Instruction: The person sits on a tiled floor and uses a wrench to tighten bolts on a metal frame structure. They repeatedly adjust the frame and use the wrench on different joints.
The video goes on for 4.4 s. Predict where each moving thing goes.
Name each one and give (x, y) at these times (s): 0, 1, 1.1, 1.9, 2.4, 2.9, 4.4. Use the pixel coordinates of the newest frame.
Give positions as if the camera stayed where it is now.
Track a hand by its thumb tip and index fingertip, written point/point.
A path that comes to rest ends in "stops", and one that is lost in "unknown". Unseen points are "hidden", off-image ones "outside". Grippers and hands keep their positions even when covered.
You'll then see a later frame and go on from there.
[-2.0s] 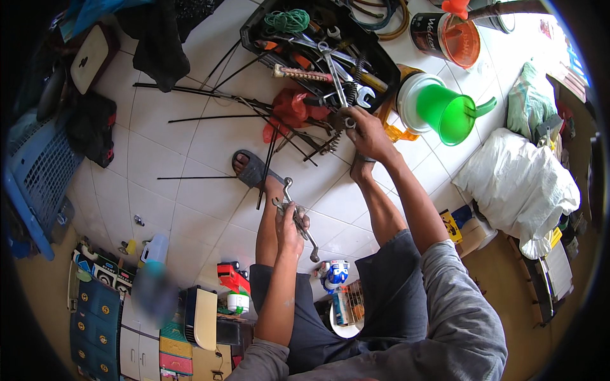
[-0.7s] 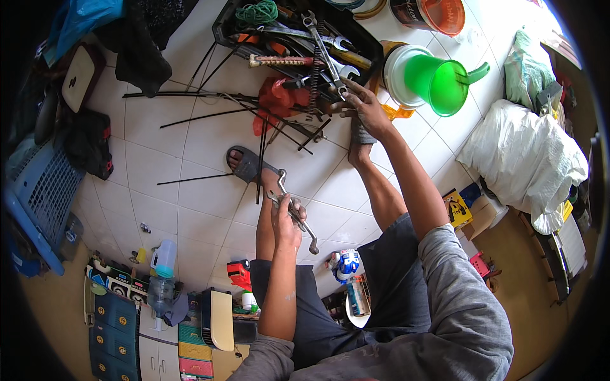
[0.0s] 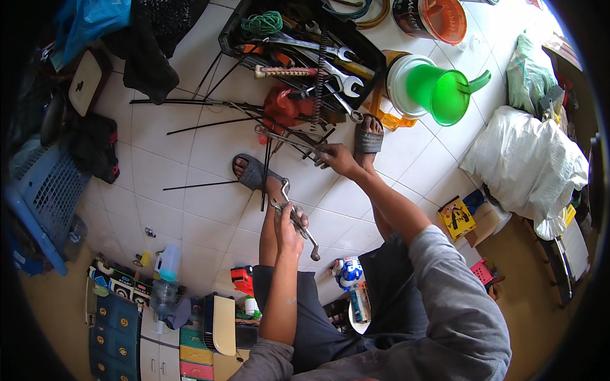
slim silver combination wrench: (291, 142) (303, 138) (303, 138) hidden hidden hidden hidden
bunch of long metal tools with a file: (291, 43) (301, 47) (297, 49) (284, 114) (286, 117) (293, 119) hidden
right hand: (321, 155)/(315, 148) (308, 62)/(321, 49) (314, 64)/(322, 48) (303, 140)/(306, 126) (301, 129)/(301, 120) (345, 68)/(346, 64) unknown

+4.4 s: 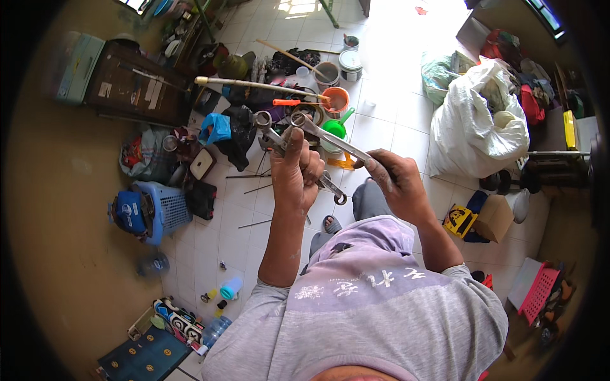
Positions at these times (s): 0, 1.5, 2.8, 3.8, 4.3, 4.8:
bunch of two wrenches (offset ring and small open-end): (303, 164) outside outside outside stops
large silver offset ring wrench: (335, 142) (480, 63) outside outside outside outside
left hand: (296, 133)/(306, 131) outside outside outside outside outside
right hand: (369, 165)/(363, 163) (480, 58)/(479, 56) outside outside outside outside

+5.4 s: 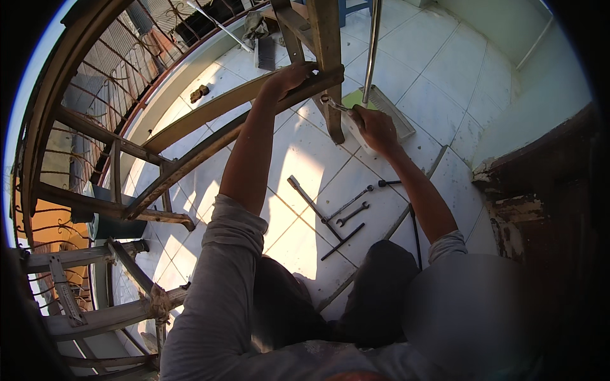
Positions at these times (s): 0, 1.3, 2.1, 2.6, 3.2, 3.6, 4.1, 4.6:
large silver offset ring wrench: (348, 111) (351, 109) (319, 119) (349, 105) (333, 108) (350, 99) (318, 110) (352, 96)
left hand: (317, 64)/(320, 70) (308, 74)/(316, 76) (308, 80)/(307, 81) (307, 82)/(309, 81) (308, 81)/(306, 81) (304, 76)/(304, 80) (306, 76)/(307, 79) (307, 77)/(309, 79)
right hand: (354, 113)/(358, 115) (353, 110)/(364, 118) (328, 108)/(318, 130) (349, 104)/(358, 114) (331, 106)/(327, 125) (347, 98)/(355, 104) (331, 100)/(319, 120) (354, 96)/(369, 101)

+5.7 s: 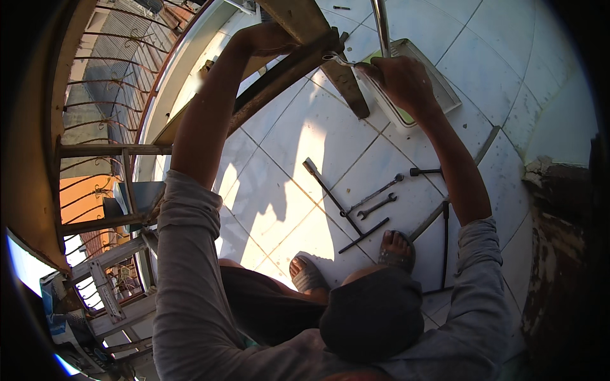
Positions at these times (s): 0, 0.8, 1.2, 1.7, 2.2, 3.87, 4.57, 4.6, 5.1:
large silver offset ring wrench: (360, 65) (356, 79) (361, 63) (322, 89) (352, 69) (371, 61) (364, 64) (359, 70) (292, 57)
left hand: (298, 40)/(305, 37) (300, 41)/(307, 35) (298, 43)/(306, 37) (299, 40)/(307, 38) (299, 37)/(305, 35) (309, 38)/(321, 30) (305, 42)/(310, 38) (309, 40)/(314, 36) (299, 37)/(308, 30)
right hand: (359, 68)/(377, 72) (356, 81)/(370, 90) (363, 66)/(381, 66) (328, 75)/(321, 110) (357, 73)/(375, 79) (378, 63)/(381, 59) (360, 64)/(363, 69) (359, 67)/(362, 76) (312, 30)/(279, 46)

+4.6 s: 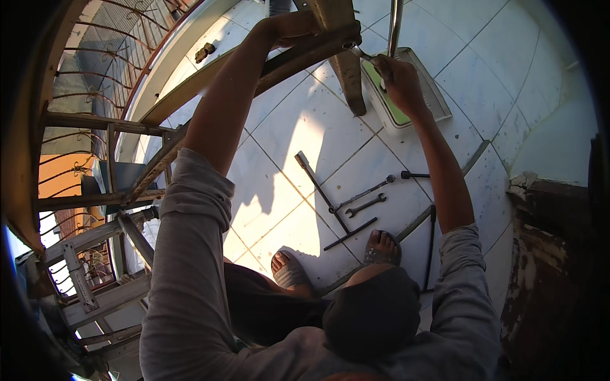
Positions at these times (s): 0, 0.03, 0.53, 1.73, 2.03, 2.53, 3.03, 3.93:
large silver offset ring wrench: (374, 61) (368, 66) (314, 39) (439, 83) (385, 85) (389, 68) (303, 100) (315, 40)
left hand: (316, 32)/(320, 29) (320, 31)/(324, 28) (315, 24)/(324, 20) (305, 88)/(297, 74) (314, 85)/(302, 77) (315, 86)/(300, 76) (307, 71)/(305, 52) (259, 46)/(265, 38)
right hand: (371, 60)/(371, 65) (369, 63)/(369, 72) (338, 18)/(305, 25) (437, 95)/(428, 99) (399, 91)/(401, 89) (399, 66)/(414, 67) (312, 95)/(282, 118) (338, 25)/(321, 21)

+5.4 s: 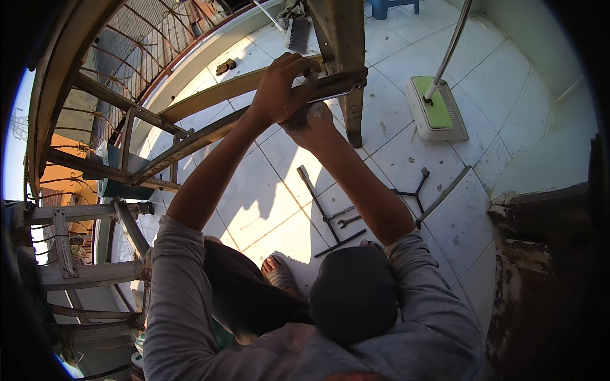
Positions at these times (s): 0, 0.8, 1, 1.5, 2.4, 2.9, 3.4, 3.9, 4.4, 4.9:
large silver offset ring wrench: (322, 98) (388, 95) (388, 93) (380, 95) (368, 119) (375, 103) (382, 93) (368, 93) (352, 93) (373, 88)
left hand: (314, 81)/(317, 64) (335, 73)/(337, 74) (338, 73)/(337, 72) (327, 73)/(322, 75) (326, 69)/(329, 69) (324, 76)/(330, 69) (317, 70)/(324, 65) (320, 72)/(326, 67) (330, 70)/(334, 66) (324, 72)/(328, 65)
right hand: (312, 89)/(301, 91) (400, 99)/(403, 95) (399, 95)/(402, 92) (393, 97)/(396, 93) (378, 126)/(381, 138) (383, 107)/(394, 115) (351, 84)/(358, 86) (355, 83)/(361, 84) (352, 92)/(360, 84) (353, 88)/(360, 90)

